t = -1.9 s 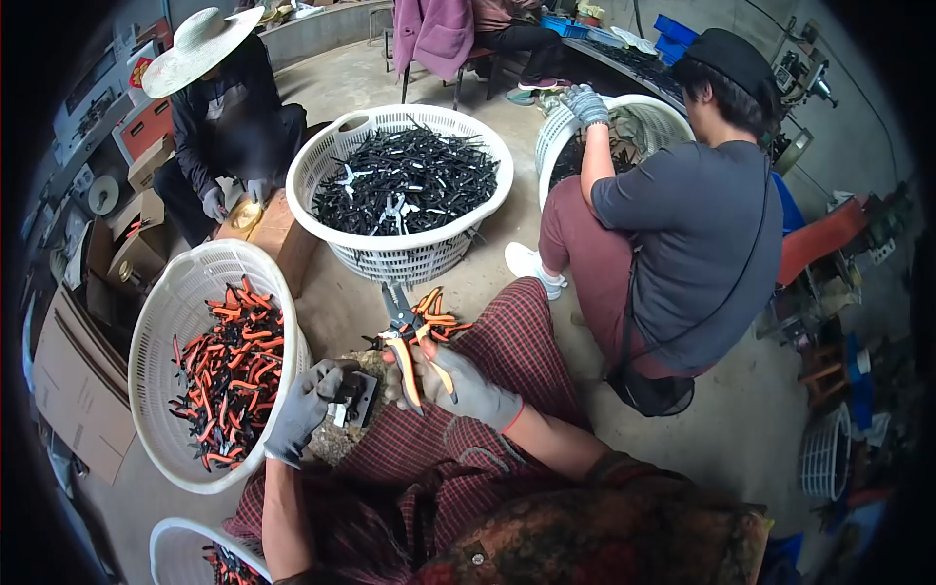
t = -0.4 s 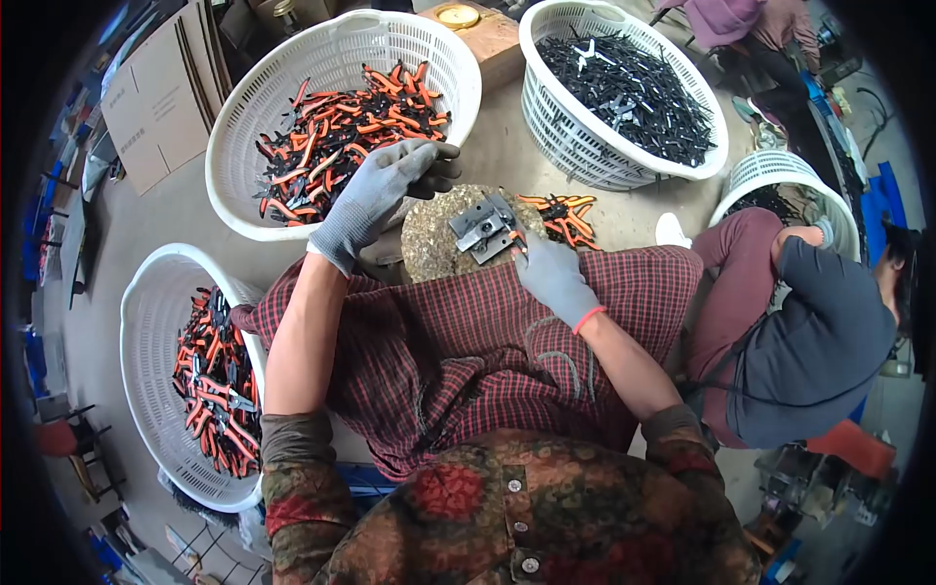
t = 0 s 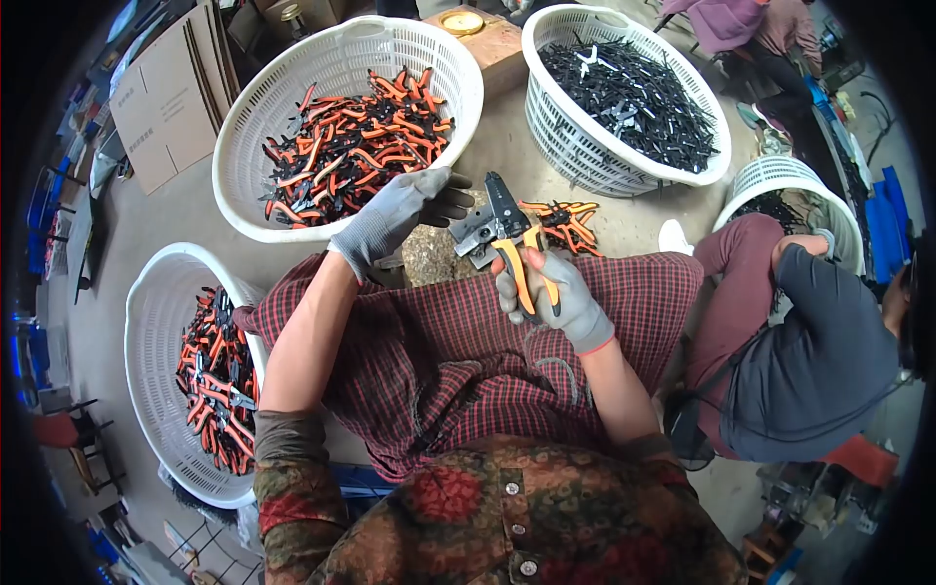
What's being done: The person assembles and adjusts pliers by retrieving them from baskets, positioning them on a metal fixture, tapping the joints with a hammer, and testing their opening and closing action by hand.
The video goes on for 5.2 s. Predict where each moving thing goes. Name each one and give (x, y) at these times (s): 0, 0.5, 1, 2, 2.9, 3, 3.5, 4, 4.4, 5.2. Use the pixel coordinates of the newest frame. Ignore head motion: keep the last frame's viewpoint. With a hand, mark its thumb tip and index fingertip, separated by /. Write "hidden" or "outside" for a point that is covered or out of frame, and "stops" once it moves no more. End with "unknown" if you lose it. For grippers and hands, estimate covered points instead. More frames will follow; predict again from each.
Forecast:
orange-handled wire stripper pliers: (515, 241) (237, 258) hidden hidden hidden hidden hidden hidden hidden hidden
orange-handled wire stripper pliers: hidden hidden hidden (607, 230) (572, 234) (557, 236) (517, 241) (520, 242) (290, 189) hidden
left hand: (448, 170)/(468, 185) (245, 259)/(236, 257) (385, 153)/(392, 177) (551, 237)/(521, 268) (482, 201)/(482, 221) (473, 204)/(467, 223) (454, 198)/(448, 222) (455, 183)/(471, 201) (294, 194)/(291, 192) (352, 169)/(352, 180)
right hand: (536, 244)/(499, 270) (538, 219)/(545, 208) (513, 224)/(515, 215) (626, 271)/(580, 244) (600, 246)/(542, 244) (591, 244)/(531, 250) (522, 253)/(532, 254) (557, 243)/(503, 269) (531, 226)/(536, 213) (511, 231)/(516, 220)

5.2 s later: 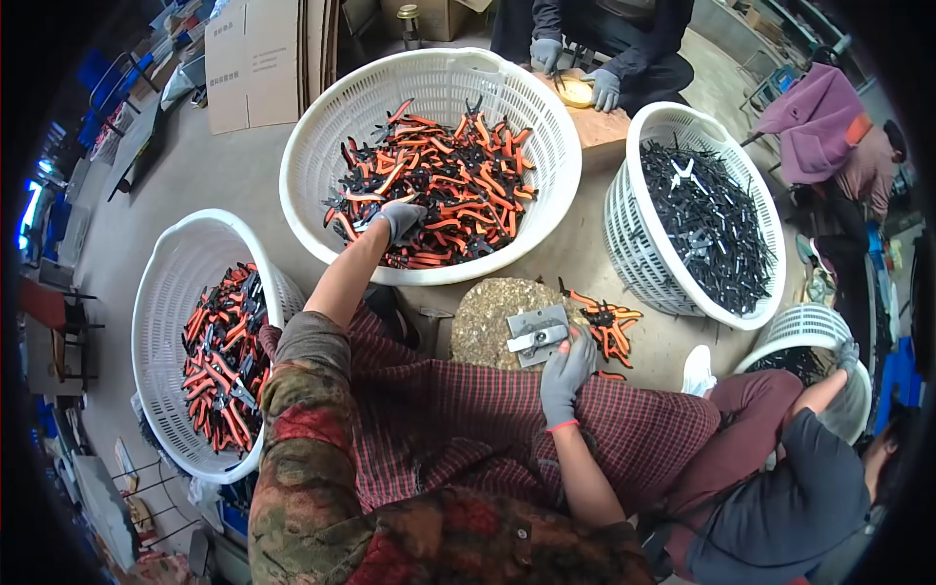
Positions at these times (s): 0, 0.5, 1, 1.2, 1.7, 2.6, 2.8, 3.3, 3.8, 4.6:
orange-handled wire stripper pliers: hidden (406, 185) (618, 348) (593, 339) (572, 343) (310, 245) hidden hidden hidden hidden
orange-handled wire stripper pliers: hidden hidden hidden hidden hidden hidden hidden hidden (465, 151) (613, 369)
left hand: (426, 210)/(423, 222) (406, 189)/(403, 214) (578, 378)/(572, 386) (558, 364)/(539, 382) (502, 322)/(476, 331) (323, 247)/(315, 241) (277, 256)/(267, 257) (423, 214)/(424, 213) (416, 160)/(426, 151) (565, 380)/(551, 398)
right hand: (565, 342)/(572, 331) (567, 345)/(571, 333) (585, 375)/(551, 338) (584, 366)/(563, 343) (569, 373)/(576, 363) (580, 347)/(589, 334) (562, 336)/(568, 323) (560, 334)/(563, 326) (559, 340)/(574, 325) (620, 382)/(592, 365)

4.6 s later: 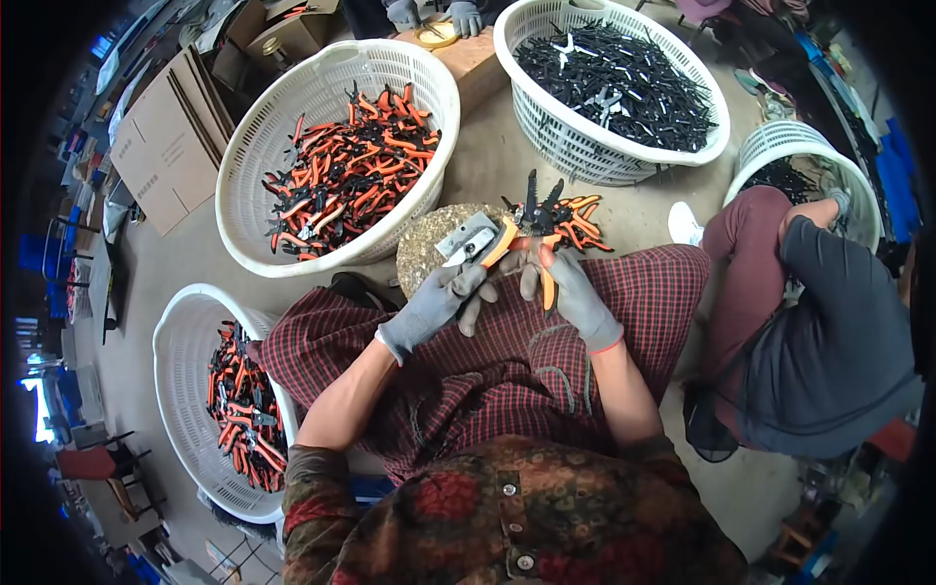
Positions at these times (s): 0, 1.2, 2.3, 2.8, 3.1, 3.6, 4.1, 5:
orange-handled wire stripper pliers: (531, 238) (502, 241) hidden hidden hidden hidden hidden hidden
orange-handled wire stripper pliers: hidden hidden hidden (345, 157) (477, 282) (571, 241) (591, 219) (577, 203)
left hand: (478, 267)/(489, 294) (424, 249)/(426, 268) (352, 200)/(341, 205) (326, 173)/(331, 172) (398, 282)/(438, 253) (482, 221)/(496, 190) (469, 204)/(479, 222) (419, 117)/(419, 93)
right hand: (540, 246)/(512, 245) (499, 264)/(511, 263) (490, 232)/(493, 222) (491, 234)/(493, 222) (515, 253)/(476, 283) (603, 272)/(580, 289) (619, 254)/(600, 262) (587, 218)/(541, 203)

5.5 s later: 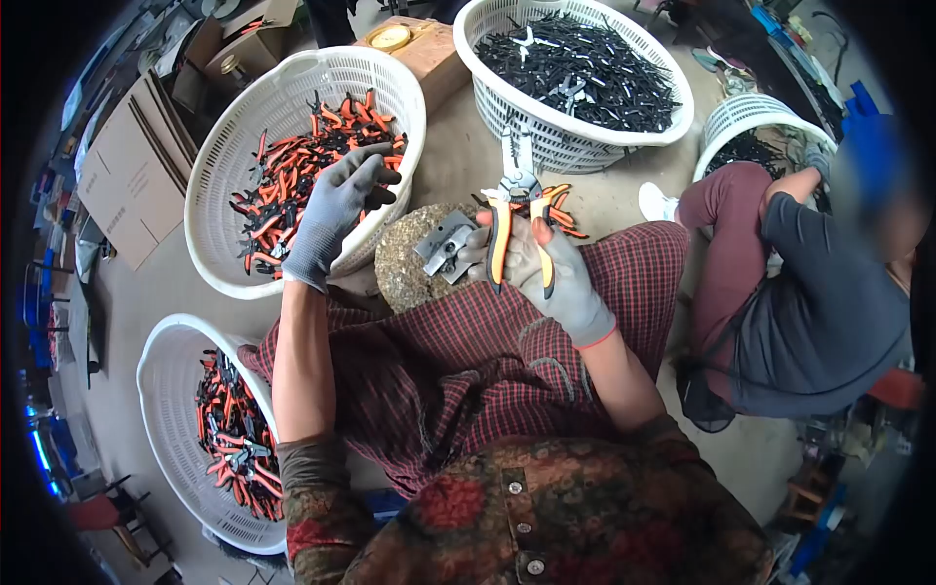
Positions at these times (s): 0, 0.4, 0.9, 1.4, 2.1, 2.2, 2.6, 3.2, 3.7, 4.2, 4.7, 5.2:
orange-handled wire stripper pliers: (519, 205) (475, 254) (459, 261) (475, 206) (438, 269) (361, 244) hidden hidden hidden hidden hidden hidden
orange-handled wire stripper pliers: hidden hidden hidden hidden hidden hidden hidden hidden (418, 196) (514, 243) (468, 264) (472, 253)
left hand: (378, 155)/(394, 147) (468, 277)/(496, 189) (352, 167)/(403, 155) (318, 172)/(352, 159) (434, 210)/(458, 215) (365, 201)/(381, 199) (249, 272)/(240, 278) (323, 178)/(326, 189) (375, 242)/(409, 259) (400, 248)/(413, 257) (452, 250)/(461, 265) (417, 240)/(442, 241)
right hand: (541, 212)/(486, 220) (507, 245)/(446, 284) (491, 256)/(443, 296) (466, 240)/(487, 235) (443, 288)/(439, 285) (461, 258)/(464, 240) (473, 242)/(481, 224) (474, 241)/(480, 222) (485, 241)/(444, 226) (497, 268)/(468, 262) (456, 291)/(453, 303) (473, 270)/(437, 267)

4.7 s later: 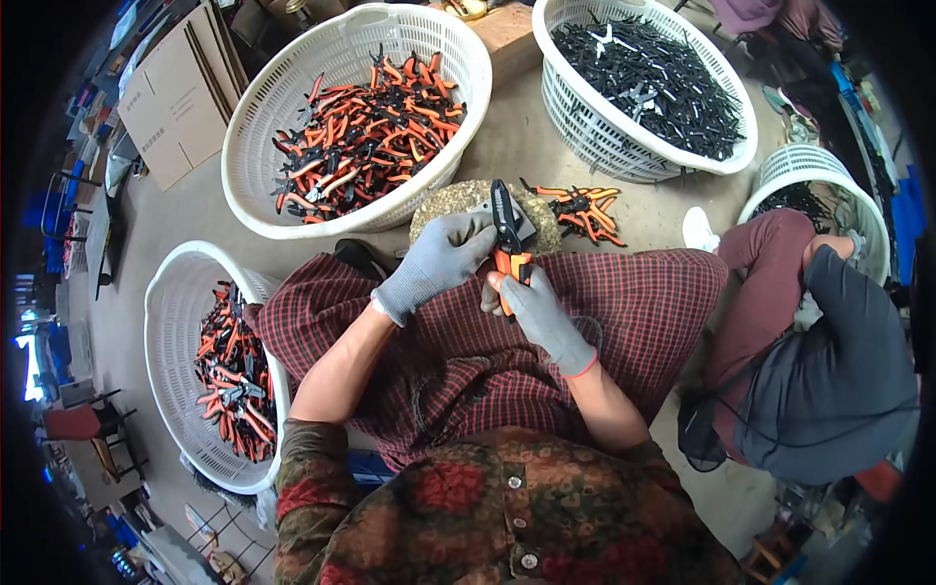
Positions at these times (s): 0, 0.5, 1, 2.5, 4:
orange-handled wire stripper pliers: (510, 249) (519, 240) (497, 253) (488, 238) outside
left hand: (498, 232)/(504, 249) (465, 213)/(490, 220) (479, 235)/(496, 243) (476, 216)/(487, 220) outside
right hand: (492, 274)/(485, 285) (517, 258)/(479, 245) (490, 285)/(468, 298) (478, 258)/(478, 275) outside

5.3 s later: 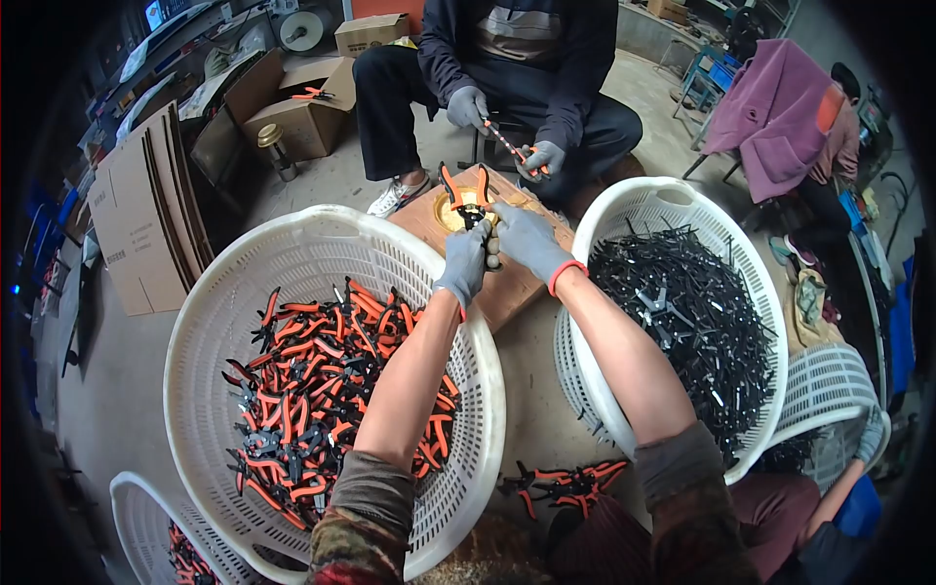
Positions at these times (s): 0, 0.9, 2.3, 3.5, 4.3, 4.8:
orange-handled wire stripper pliers: (469, 209) (470, 210) (497, 207) (470, 210) (478, 215) (492, 220)
thin applicator stick: (490, 212) (492, 212) (527, 212) (511, 209) (528, 225) (515, 228)
left hand: (486, 222)/(494, 233) (487, 221)/(495, 233) (508, 221)/(522, 240) (482, 216)/(490, 227) (484, 218)/(496, 230) (502, 236)/(512, 248)
right hand: (501, 224)/(490, 209) (506, 221)/(495, 203) (543, 226)/(532, 205) (532, 217)/(523, 215) (550, 228)/(531, 222) (526, 239)/(512, 227)

